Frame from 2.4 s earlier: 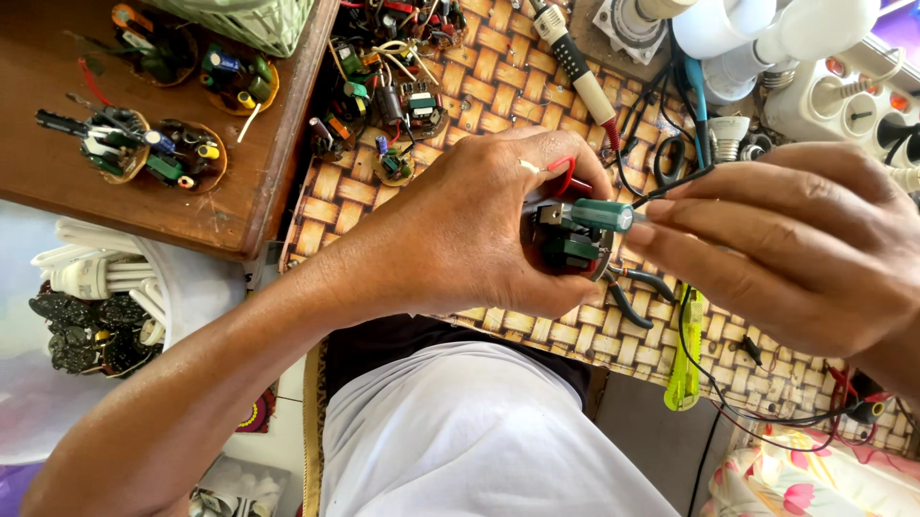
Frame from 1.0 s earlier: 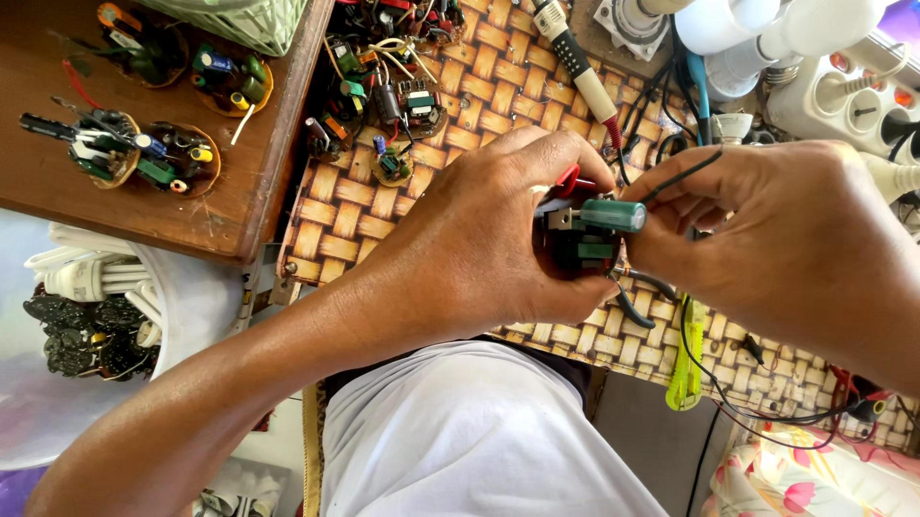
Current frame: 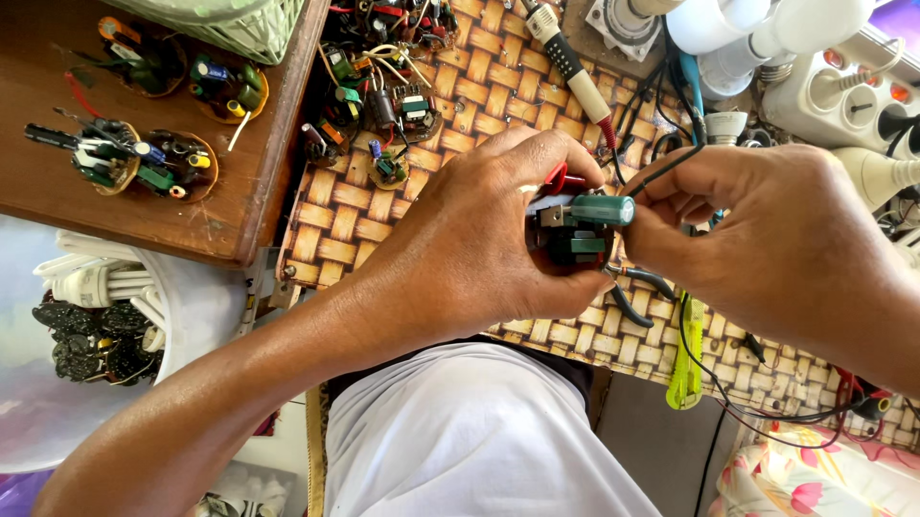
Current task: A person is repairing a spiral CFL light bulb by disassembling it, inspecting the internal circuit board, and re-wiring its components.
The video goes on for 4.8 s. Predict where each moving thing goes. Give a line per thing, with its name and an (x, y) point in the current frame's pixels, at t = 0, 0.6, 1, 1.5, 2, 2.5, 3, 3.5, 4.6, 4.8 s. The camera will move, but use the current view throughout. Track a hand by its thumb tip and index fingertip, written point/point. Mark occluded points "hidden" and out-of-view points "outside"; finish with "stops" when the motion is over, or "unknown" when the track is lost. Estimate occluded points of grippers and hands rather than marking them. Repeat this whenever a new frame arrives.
white spiral CFL bulb with exposed circuit board: (569, 233) (560, 226) (558, 221) (550, 225) (544, 230) (545, 233) (554, 239) (561, 217) (531, 168) (490, 156)
left hand: (599, 277)/(596, 202) (587, 287)/(601, 207) (576, 279)/(595, 212) (559, 286)/(587, 220) (553, 292)/(584, 226) (550, 296)/(591, 232) (569, 296)/(597, 220) (602, 277)/(589, 177) (577, 248)/(500, 70) (554, 216)/(437, 84)
right hand: (623, 222)/(627, 226) (626, 212)/(621, 204) (631, 231)/(613, 211) (638, 251)/(611, 226) (625, 241)/(609, 229) (624, 248)/(605, 238) (610, 255)/(617, 227) (634, 249)/(602, 217) (640, 88)/(517, 49) (653, 133)/(547, 104)

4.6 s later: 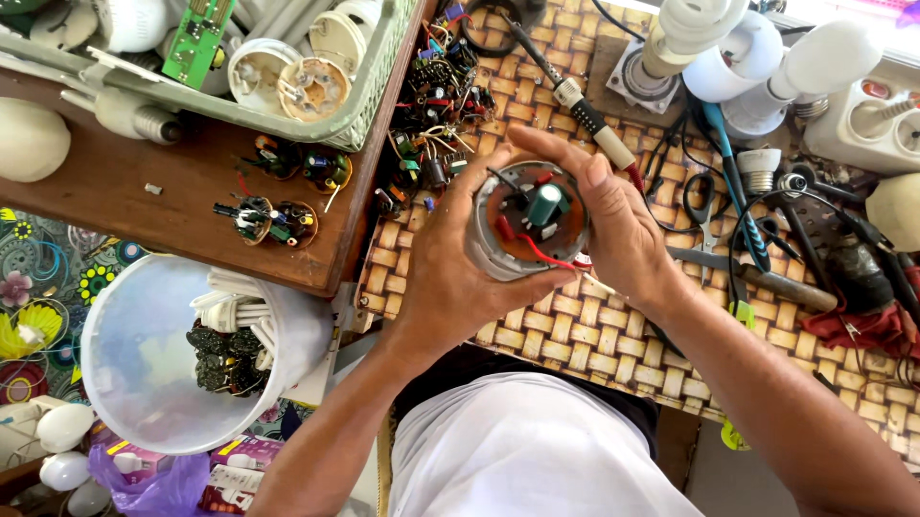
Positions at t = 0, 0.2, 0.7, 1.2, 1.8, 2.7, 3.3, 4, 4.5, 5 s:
white spiral CFL bulb with exposed circuit board: (529, 218) (500, 211) (509, 206) (516, 221) (527, 239) (530, 248) (548, 261) (559, 263) (561, 262) (561, 243)
left hand: (572, 278)/(503, 150) (552, 254)/(459, 163) (512, 236)/(476, 148) (543, 255)/(518, 177) (561, 282)/(538, 195) (559, 298)/(538, 212) (601, 346)/(563, 239) (623, 344)/(579, 251) (601, 320)/(578, 248) (595, 295)/(570, 204)
right hand: (593, 160)/(517, 133) (616, 188)/(546, 169) (567, 208)/(535, 160) (594, 233)/(596, 201) (596, 238)/(604, 242) (617, 260)/(610, 259) (635, 287)/(628, 284) (632, 322)/(638, 304) (632, 291)/(633, 301) (640, 256)/(639, 268)

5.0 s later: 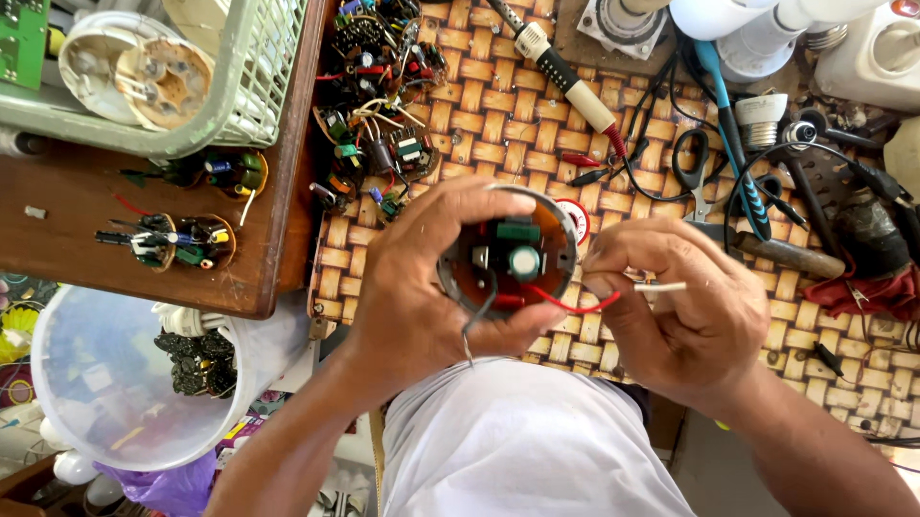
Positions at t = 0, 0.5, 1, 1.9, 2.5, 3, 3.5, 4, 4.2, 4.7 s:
white spiral CFL bulb with exposed circuit board: (507, 256) (511, 218) (515, 231) (514, 240) stops
left hand: (551, 320)/(515, 207) (556, 277)/(532, 177) (546, 259)/(529, 184) (550, 273)/(544, 206) (545, 270)/(539, 203) (550, 275)/(544, 207) (550, 275)/(541, 204) (546, 273)/(539, 205) (549, 277)/(543, 209) (544, 284)/(548, 214)
right hand: (604, 269)/(606, 280) (601, 237)/(591, 235) (591, 245)/(612, 221) (575, 229)/(576, 214) (594, 218)/(585, 220) (602, 229)/(610, 225) (607, 240)/(604, 254) (577, 269)/(575, 251) (570, 257)/(568, 239) (578, 238)/(588, 231)

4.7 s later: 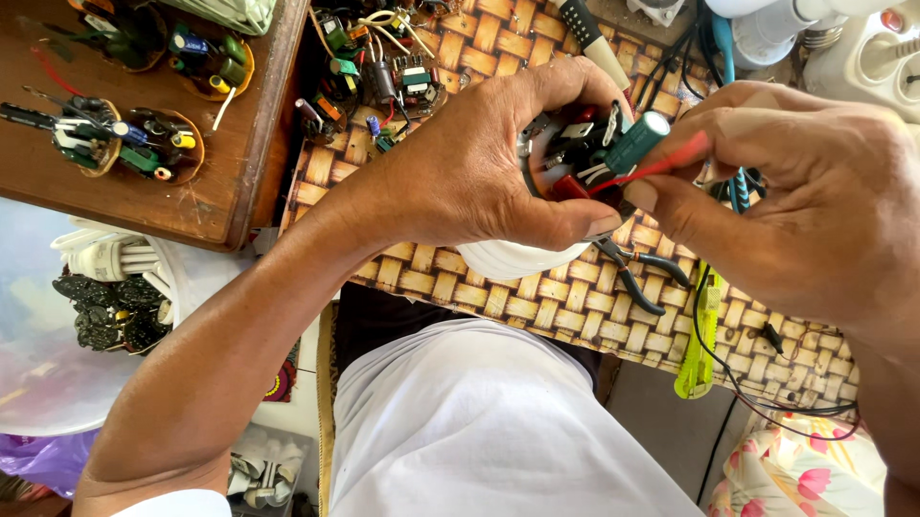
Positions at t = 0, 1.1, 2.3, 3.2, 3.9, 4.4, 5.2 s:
white spiral CFL bulb with exposed circuit board: (563, 175) (561, 176) (563, 176) (581, 186) (566, 183) (577, 190) (553, 136)
left hand: (604, 219)/(619, 141) (608, 214)/(616, 131) (613, 217)/(617, 130) (627, 240)/(636, 145) (623, 223)/(627, 140) (629, 246)/(628, 149) (659, 260)/(632, 144)
right hand: (629, 179)/(642, 172) (643, 218)/(640, 179) (640, 216)/(649, 200) (648, 220)/(662, 201) (659, 213)/(643, 205) (649, 212)/(669, 207) (643, 202)/(687, 188)

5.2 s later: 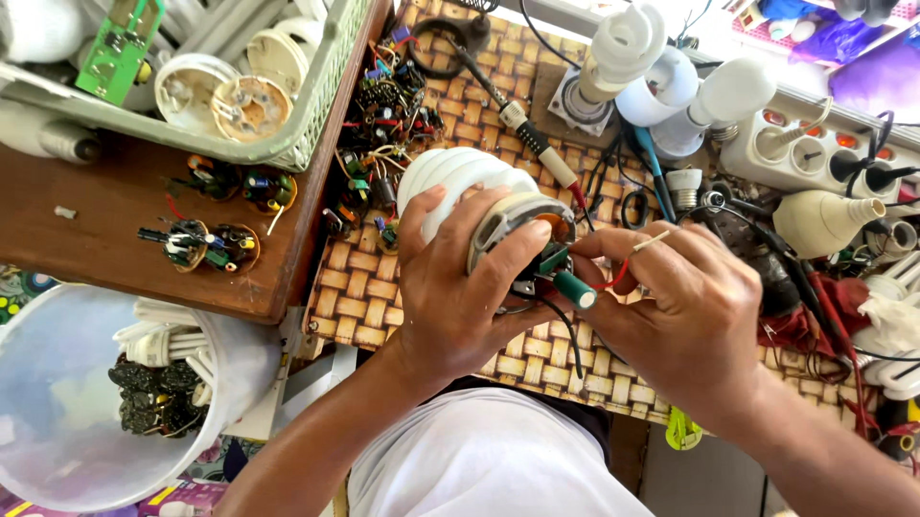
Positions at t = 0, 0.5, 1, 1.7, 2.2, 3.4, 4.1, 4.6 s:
white spiral CFL bulb with exposed circuit board: (492, 227) (500, 253) (535, 305) (529, 306) (527, 291) (526, 277) (526, 287) (529, 284)
left hand: (571, 303)/(538, 229) (579, 317)/(532, 254) (590, 384)/(543, 270) (564, 357)/(557, 278) (566, 338)/(548, 258) (565, 317)/(562, 251) (557, 330)/(566, 263) (552, 332)/(562, 261)
right hand: (563, 266)/(588, 254) (615, 282)/(621, 247) (607, 307)/(614, 302) (629, 271)/(586, 291) (589, 274)/(599, 284) (579, 270)/(580, 276) (575, 287)/(601, 293) (578, 292)/(590, 292)

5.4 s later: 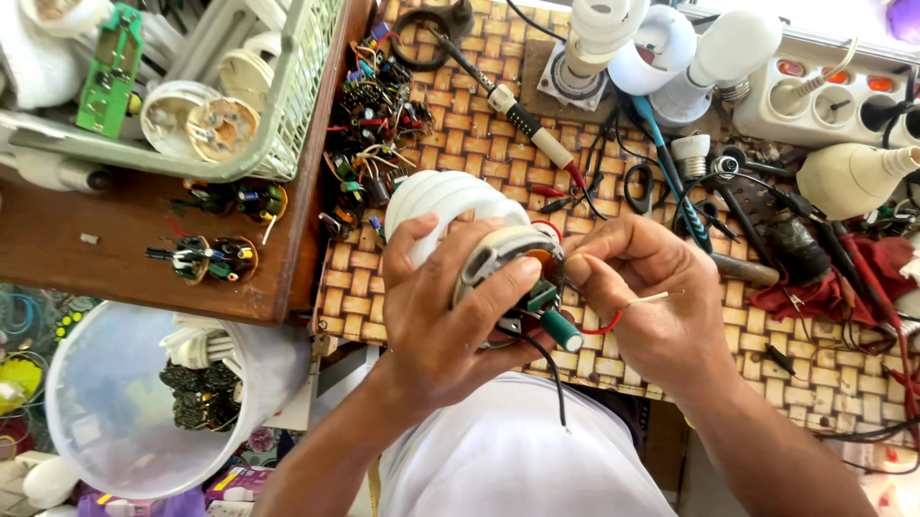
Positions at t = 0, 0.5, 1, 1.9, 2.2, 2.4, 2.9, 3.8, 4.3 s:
white spiral CFL bulb with exposed circuit board: (477, 247) (480, 239) (485, 239) (481, 230) (518, 263) (526, 275) (534, 287) (482, 233) (515, 270)
left hand: (556, 339)/(526, 266) (556, 323)/(538, 270) (561, 327)/(543, 271) (552, 299)/(532, 250) (572, 311)/(526, 247) (574, 319)/(534, 249) (585, 333)/(545, 258) (567, 300)/(547, 249) (549, 305)/(535, 242)
right hand: (572, 260)/(579, 270) (578, 259)/(578, 254) (574, 276)/(586, 259) (560, 253)/(558, 258) (597, 271)/(581, 269) (594, 286)/(582, 274) (609, 303)/(593, 285) (567, 250)/(571, 263) (576, 294)/(560, 265)

